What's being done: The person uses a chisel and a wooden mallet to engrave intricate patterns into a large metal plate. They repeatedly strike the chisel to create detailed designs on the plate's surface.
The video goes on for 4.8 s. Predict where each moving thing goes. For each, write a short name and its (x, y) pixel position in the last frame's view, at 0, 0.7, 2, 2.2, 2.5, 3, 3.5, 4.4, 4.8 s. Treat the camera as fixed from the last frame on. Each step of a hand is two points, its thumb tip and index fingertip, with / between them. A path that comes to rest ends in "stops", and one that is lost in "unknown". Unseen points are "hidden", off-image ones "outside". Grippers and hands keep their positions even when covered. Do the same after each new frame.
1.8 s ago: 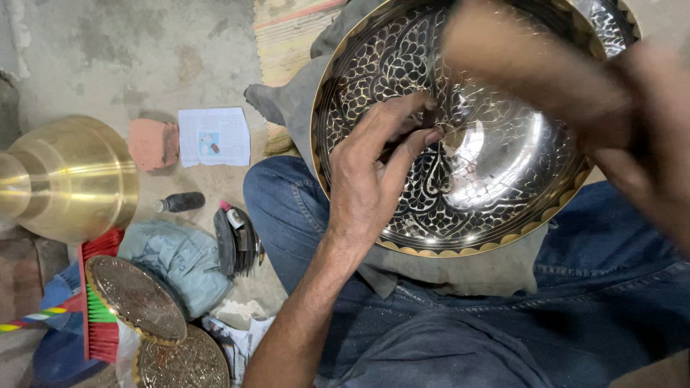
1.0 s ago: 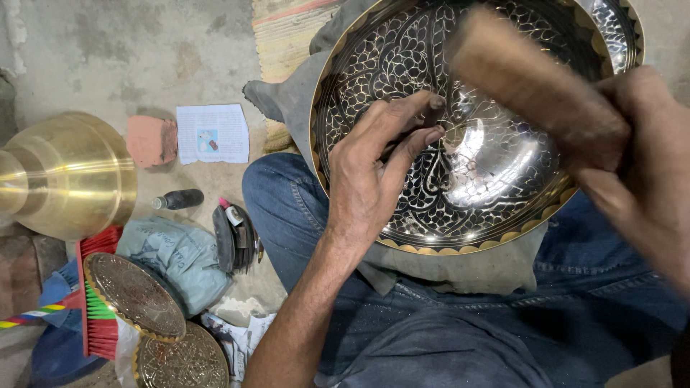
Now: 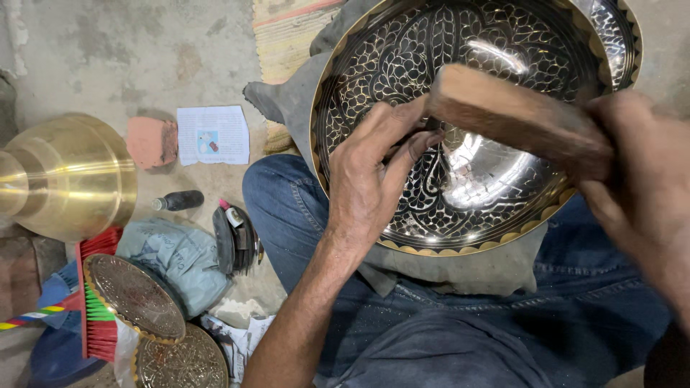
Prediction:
wooden block mallet: (520, 119) (525, 92) (532, 74) (524, 98) (543, 73) (548, 67) (528, 82) (538, 84) (516, 113)
right hand: (590, 161)/(596, 121) (570, 144)/(585, 90) (577, 147)/(596, 101) (581, 144)/(588, 98) (575, 148)/(605, 100) (568, 154)/(597, 96) (575, 164)/(594, 103) (567, 165)/(585, 107) (583, 163)/(588, 131)

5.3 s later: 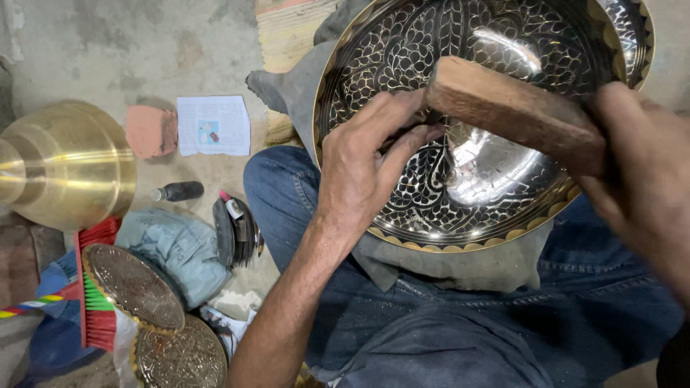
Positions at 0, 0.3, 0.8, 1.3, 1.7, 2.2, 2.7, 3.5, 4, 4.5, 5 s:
wooden block mallet: (516, 112) (529, 115) (545, 77) (517, 111) (520, 118) (546, 73) (505, 110) (537, 87) (511, 116) (527, 127) (545, 108)
left hand: (428, 133)/(429, 94) (431, 141)/(430, 101) (430, 136)/(428, 95) (433, 136)/(430, 96) (429, 135)/(425, 101) (424, 136)/(416, 96) (424, 136)/(417, 103) stops
right hand: (591, 173)/(603, 140) (575, 180)/(591, 124) (569, 151)/(598, 98) (581, 172)/(589, 135) (580, 171)/(589, 117) (574, 158)/(592, 110) (570, 151)/(584, 116) (554, 163)/(589, 117) (578, 179)/(591, 134) (580, 178)/(598, 124) (583, 174)/(595, 129)

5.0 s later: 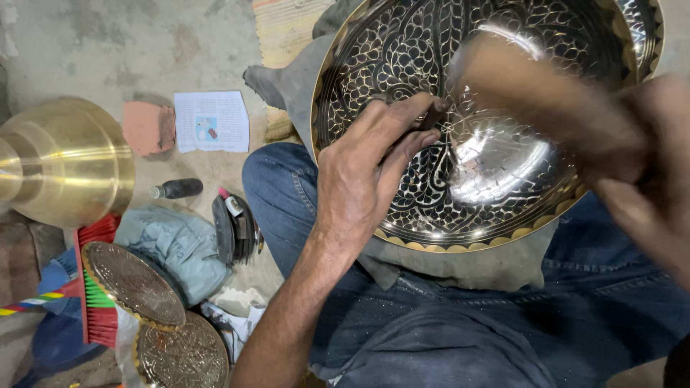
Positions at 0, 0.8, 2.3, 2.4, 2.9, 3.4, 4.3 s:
wooden block mallet: (550, 102) (687, 119) (549, 96) (532, 98) (510, 95) (519, 98) (516, 108)
small metal chisel: (434, 114) (245, 129) (426, 121) (424, 116) (427, 127) (423, 133) (419, 137)
left hand: (427, 140)/(423, 97) (276, 126)/(251, 115) (428, 140)/(421, 110) (431, 132)/(419, 98) (428, 138)/(418, 104) (423, 144)/(412, 107) (417, 147)/(407, 111)
right hand: (588, 170)/(601, 124) (628, 153)/(639, 129) (597, 148)/(614, 80) (609, 136)/(608, 74) (581, 127)/(591, 80) (596, 134)/(607, 74) (582, 139)/(589, 91)

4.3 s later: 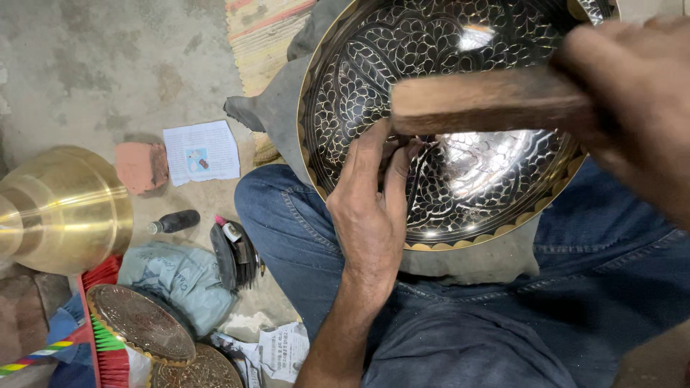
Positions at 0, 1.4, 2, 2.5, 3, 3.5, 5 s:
wooden block mallet: (491, 102) (500, 110) (483, 145) (486, 121) (480, 129) (493, 96) (491, 122)
small metal chisel: (401, 142) (392, 147) (388, 181) (389, 175) (388, 177) (401, 154) (398, 166)
left hand: (400, 152)/(385, 119) (396, 161)/(386, 128) (403, 169)/(386, 140) (401, 167)/(385, 141) (400, 167)/(382, 140) (408, 167)/(391, 142) (409, 170)/(396, 145)
right hand: (559, 124)/(557, 77) (556, 144)/(568, 99) (551, 167)/(535, 105) (551, 131)/(551, 69) (551, 135)/(548, 86) (554, 143)/(554, 92) (544, 152)/(538, 99)

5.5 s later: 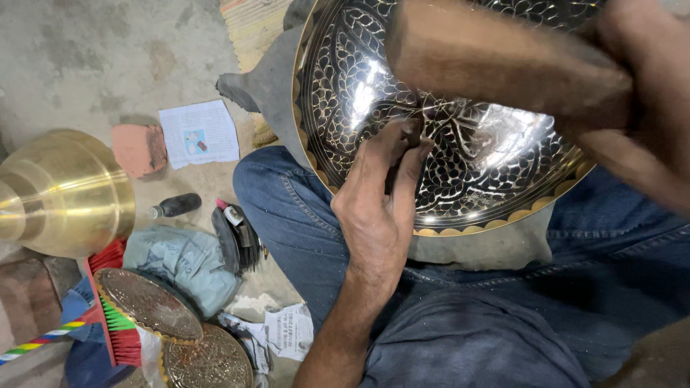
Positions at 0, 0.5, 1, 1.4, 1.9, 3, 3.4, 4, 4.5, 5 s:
wooden block mallet: (509, 63) (491, 113) (496, 120) (498, 118) (498, 125) (499, 125) (509, 121) (654, 26) (684, 118) (650, 60)
small metal chisel: (410, 136) (399, 156) (398, 164) (402, 157) (397, 167) (400, 166) (411, 152) (329, 191) (415, 91) (444, 99)
large engraved black and brass plate: (464, 81) (464, 81) (464, 81) (464, 81) (464, 81) (464, 81) (464, 81) (461, 96) (506, 93) (502, 92)
left hand: (414, 152)/(399, 125) (409, 154)/(399, 128) (413, 154)/(398, 128) (416, 155)/(404, 126) (412, 161)/(400, 130) (413, 160)/(402, 127) (417, 161)/(403, 132) (356, 180)/(327, 172) (422, 109)/(417, 79) (440, 126)/(434, 88)
right hand: (579, 131)/(574, 76) (569, 135)/(565, 74) (585, 135)/(576, 80) (587, 137)/(582, 86) (566, 142)/(568, 93) (570, 147)/(568, 95) (582, 152)/(581, 99) (596, 132)/(609, 92) (620, 182)/(624, 162) (650, 137)/(641, 129)

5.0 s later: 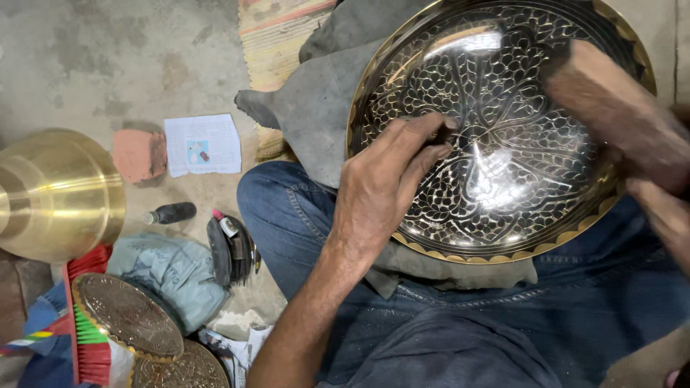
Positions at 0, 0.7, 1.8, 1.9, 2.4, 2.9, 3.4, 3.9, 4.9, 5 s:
wooden block mallet: (619, 113) (631, 23) (466, 99) (470, 84) (463, 119) (471, 90) (479, 90) (468, 138) (469, 146) (476, 123)
small metal chisel: (446, 129) (406, 148) (390, 144) (389, 144) (382, 162) (387, 148) (391, 150) (391, 159) (385, 169) (391, 162)
large engraved black and brass plate: (499, 127) (455, 122) (462, 124) stops
left hand: (442, 153)/(439, 119) (412, 163)/(398, 141) (401, 161)/(382, 137) (397, 161)/(380, 135) (391, 165)/(372, 137) (389, 165)/(376, 136) (391, 168)/(381, 138) (394, 170)/(383, 139) (392, 173)/(384, 141) (399, 171)/(385, 146)
right hand: (621, 180)/(612, 172) (571, 56)/(588, 37) (532, 113)/(527, 66) (528, 116)/(523, 74) (524, 130)/(519, 85) (530, 137)/(530, 87) (532, 155)/(534, 113) (543, 174)/(540, 126) (537, 176)/(541, 135) (539, 169)/(540, 116)

